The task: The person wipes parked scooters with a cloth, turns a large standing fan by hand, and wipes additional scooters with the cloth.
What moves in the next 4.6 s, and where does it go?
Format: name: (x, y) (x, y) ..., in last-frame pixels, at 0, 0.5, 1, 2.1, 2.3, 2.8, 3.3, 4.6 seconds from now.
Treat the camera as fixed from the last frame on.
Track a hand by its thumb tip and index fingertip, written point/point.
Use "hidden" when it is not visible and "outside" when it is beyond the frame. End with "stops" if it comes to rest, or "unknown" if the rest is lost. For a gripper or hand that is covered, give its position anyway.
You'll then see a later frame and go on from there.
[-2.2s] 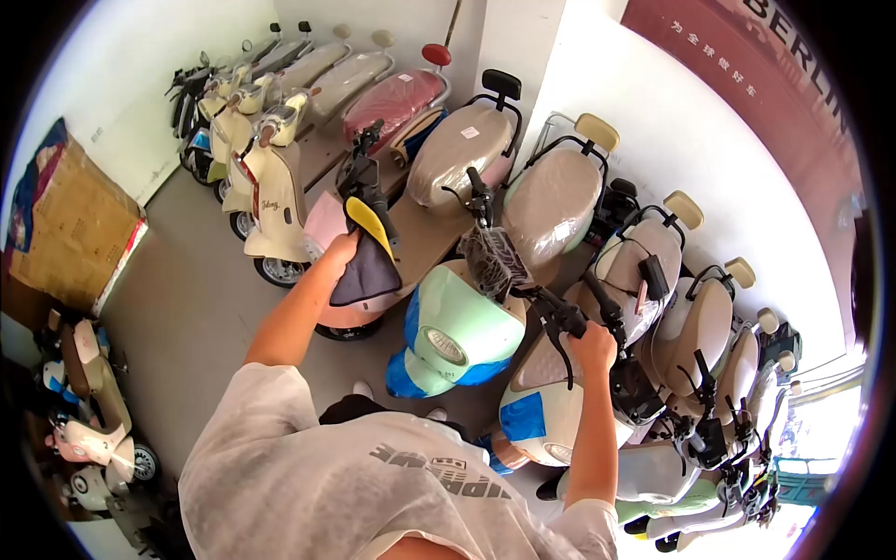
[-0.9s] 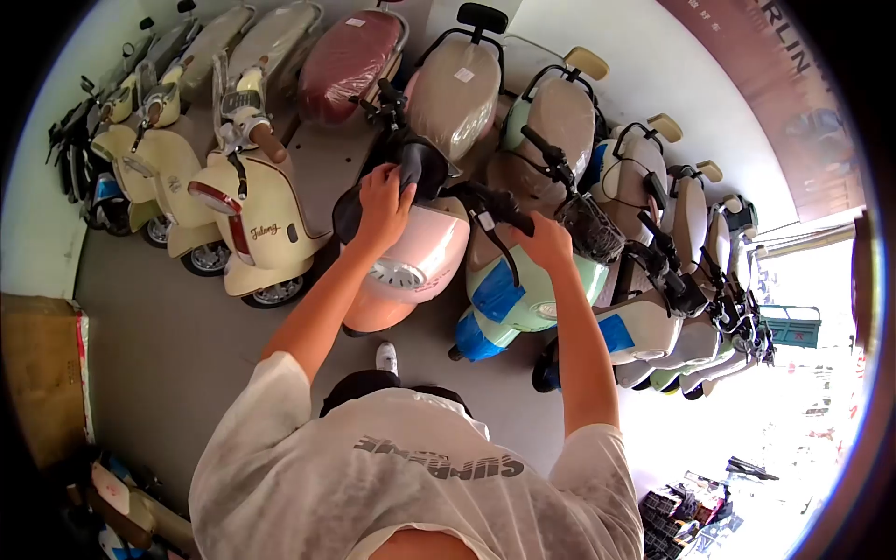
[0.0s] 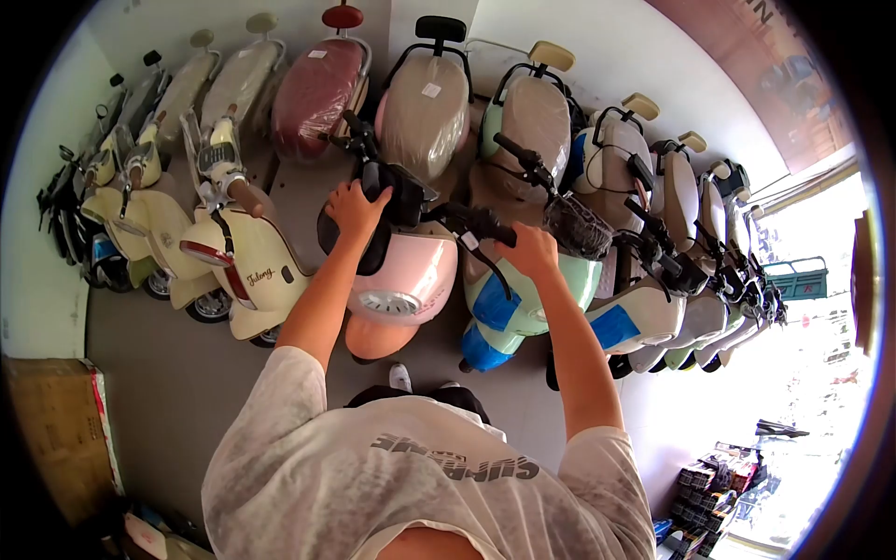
dark gray and yellow cloth: (358, 235) (363, 222) (377, 219) (370, 243) (362, 265) (371, 277) (381, 272) (388, 273)
left hand: (389, 192)/(358, 184) (427, 214)/(378, 187) (425, 211)/(378, 158) (403, 252)/(360, 218) (394, 278)/(349, 249) (378, 271)/(353, 241) (397, 245)/(366, 211) (431, 264)/(395, 241)

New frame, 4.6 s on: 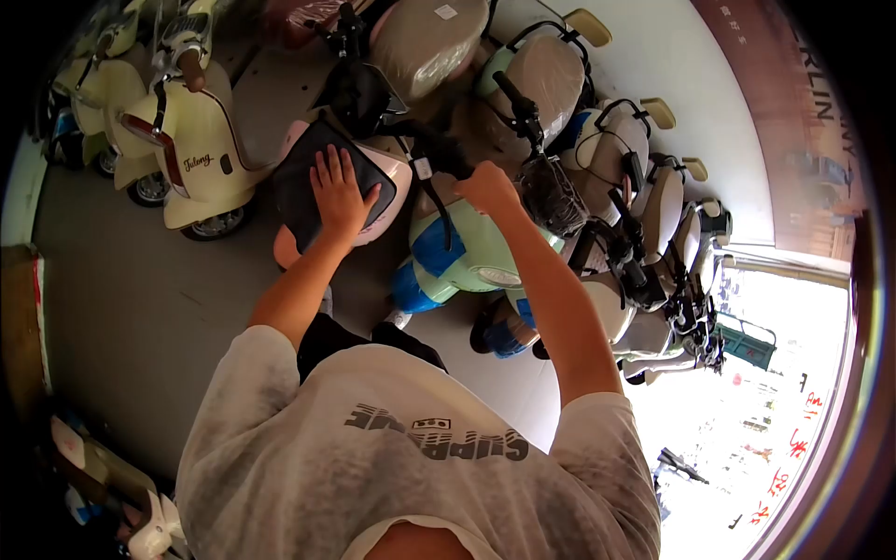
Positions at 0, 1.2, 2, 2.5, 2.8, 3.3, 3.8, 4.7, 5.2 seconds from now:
dark gray and yellow cloth: (325, 182) (320, 176) (320, 202) (327, 211) (338, 216) (330, 199) (335, 182) (335, 179) (324, 200)
left hand: (376, 184)/(343, 149) (351, 147)/(297, 123) (285, 173)/(289, 192) (288, 204)/(312, 202) (299, 216)/(330, 189) (343, 187)/(287, 197) (382, 202)/(350, 146) (367, 221)/(387, 184) (370, 235)/(392, 220)
right hand: (456, 190)/(472, 194) (461, 190)/(479, 198) (465, 191)/(478, 194) (462, 186)/(480, 194) (460, 186)/(479, 193) (466, 186)/(474, 184) (469, 186)/(475, 183) (458, 168)/(457, 162) (433, 167)/(438, 148)

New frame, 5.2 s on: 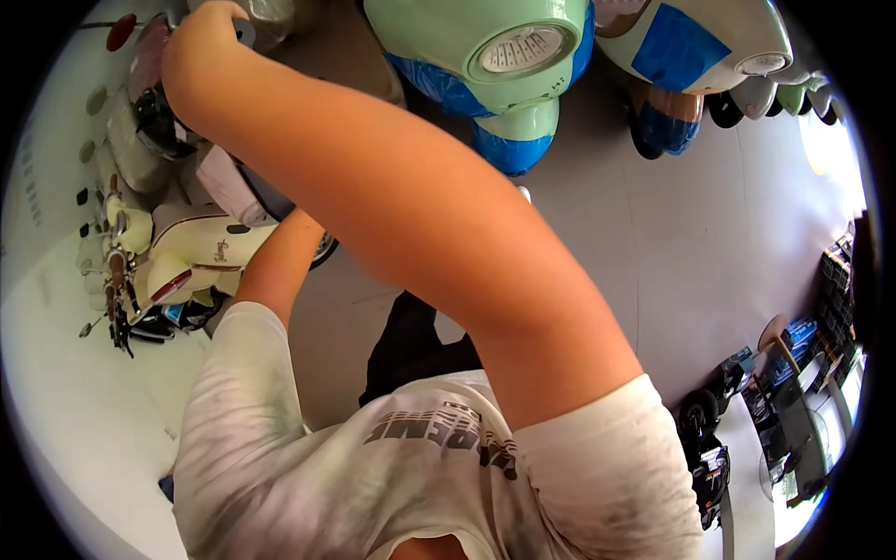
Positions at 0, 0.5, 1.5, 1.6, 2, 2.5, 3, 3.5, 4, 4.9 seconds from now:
dark gray and yellow cloth: (269, 193) (332, 208) (283, 212) (293, 215) (351, 211) (366, 215) (352, 215) (360, 210) (371, 209) (363, 218)
left hand: (357, 158)/(358, 123) (339, 202)/(344, 175) (263, 189)/(246, 184) (275, 191)/(255, 187) (350, 190)/(327, 189) (377, 214)/(341, 217) (387, 186)/(339, 192) (399, 175)/(353, 200) (412, 177)/(368, 202) (355, 213)/(335, 196)
right hand: (216, 97)/(209, 78) (254, 40)/(248, 8) (245, 26)/outside (254, 14)/outside outside outside outside outside unknown

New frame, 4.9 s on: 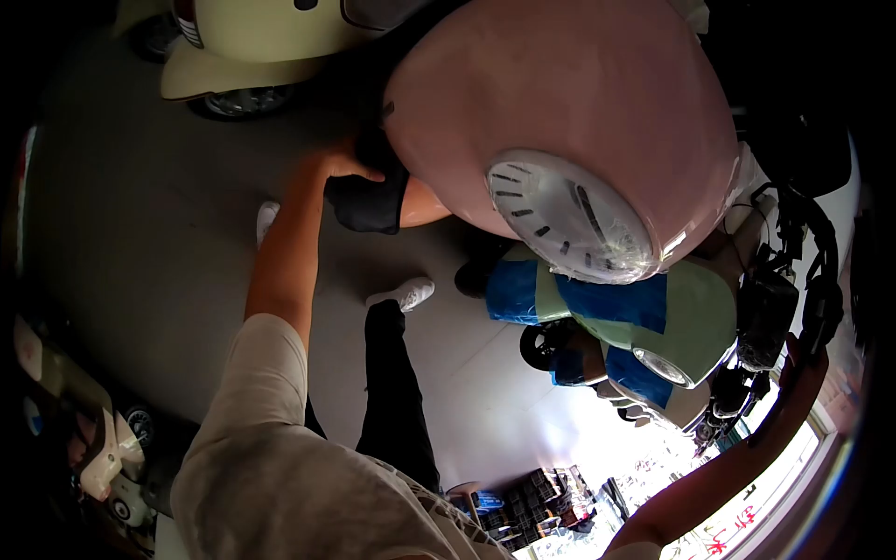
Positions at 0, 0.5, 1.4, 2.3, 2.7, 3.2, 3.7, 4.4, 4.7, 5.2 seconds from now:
dark gray and yellow cloth: (367, 193) (381, 189) (366, 188) (235, 326) (397, 451) (469, 457) (508, 504) (496, 538) (504, 521) (493, 549)
left hand: (377, 184)/(369, 124) (413, 212)/(350, 159) (351, 155)/(335, 148) (258, 328)/(260, 284) (452, 470)/(460, 429) (483, 469)/(488, 446) (513, 511)/(518, 500) (498, 539)/(495, 533) (507, 524)/(508, 517) (496, 553)/(498, 546)
right hand: (794, 336)/(802, 339) (792, 338)/(800, 341) (787, 332)/(793, 320) (405, 490)/(409, 481) (274, 502)/(264, 496) (319, 530)/(314, 526) (315, 534)/(313, 526) outside outside outside

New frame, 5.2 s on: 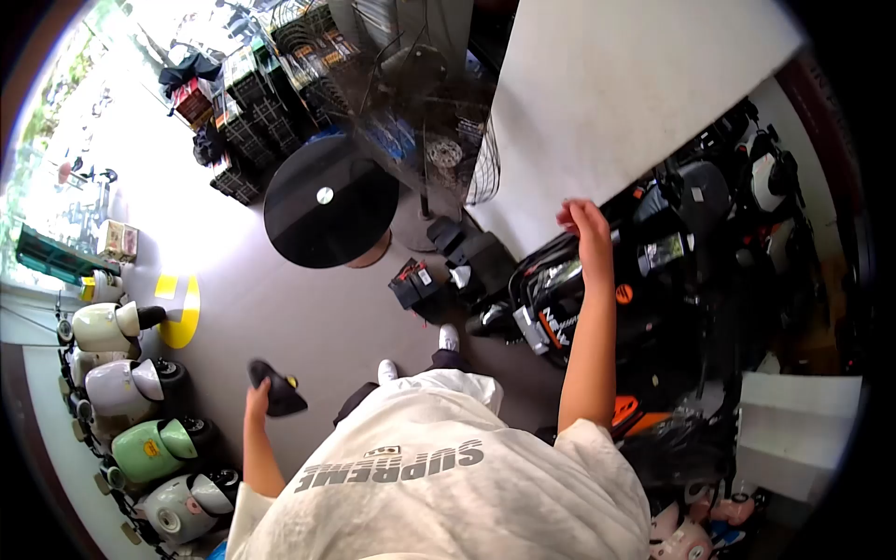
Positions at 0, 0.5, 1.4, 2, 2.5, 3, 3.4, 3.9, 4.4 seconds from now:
dark gray and yellow cloth: (277, 391) (330, 504) (330, 509) hidden hidden (324, 494) (323, 515) (355, 511) (376, 500)
large black standing fan: (410, 95) (398, 81) (367, 98) (369, 100) (369, 85) (369, 83) (359, 92) (417, 52) (388, 102)
left hand: (267, 377)/(268, 382) (335, 495)/(332, 505) (331, 444)/(325, 459) (319, 395)/(308, 410) (320, 414)/(308, 428) (312, 475)/(300, 485) (320, 504)/(310, 512) (342, 501)/(338, 515) (358, 495)/(361, 504)
right hand: (575, 206)/(563, 207) (457, 82)/(452, 76) (445, 62)/(429, 69) (429, 61)/(421, 59) (432, 87)/(448, 74) (430, 100)/(454, 80) (429, 88)/(446, 76) (515, 11)/(494, 12) (402, 55)/(427, 49)

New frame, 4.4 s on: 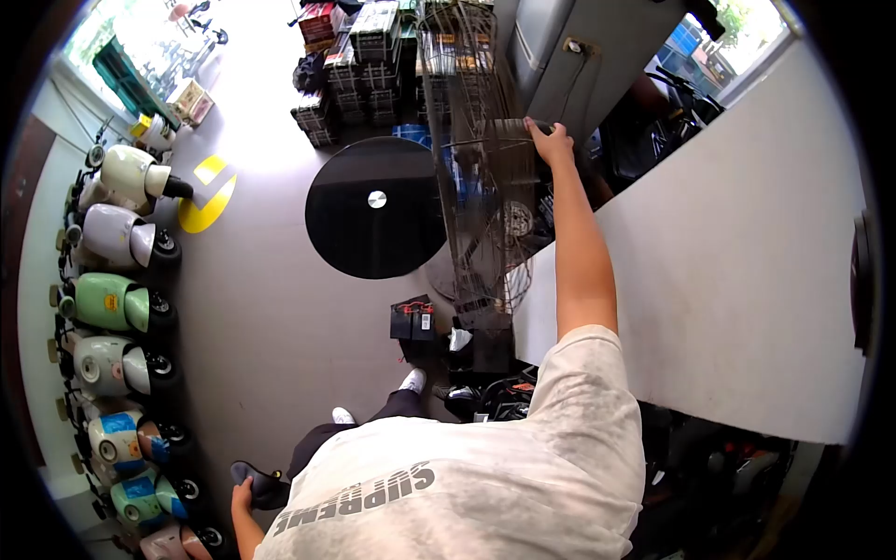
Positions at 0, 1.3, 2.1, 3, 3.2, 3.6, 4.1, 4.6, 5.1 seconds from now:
dark gray and yellow cloth: (262, 486) (262, 461) (244, 487) hidden hidden hidden (247, 483) (276, 493) (289, 516)
large black standing fan: (483, 157) (470, 157) (468, 164) (412, 144) (401, 151) (394, 149) (496, 180) (502, 169) (490, 159)
left hand: (250, 474)/(249, 479) (254, 449)/(249, 457) (239, 476)/(236, 483) (221, 439)/(208, 450) (223, 449)/(211, 460) (222, 469)/(210, 480) (241, 476)/(236, 483) (262, 488)/(257, 493) (274, 512)/(273, 518)
right hand: (524, 119)/(555, 123) (533, 131)/(564, 140) (531, 217)/(537, 206) (482, 200)/(486, 201) (476, 207)/(482, 208) (477, 210)/(478, 204) (638, 233)/(618, 199) (604, 244)/(627, 221) (656, 225)/(692, 228)

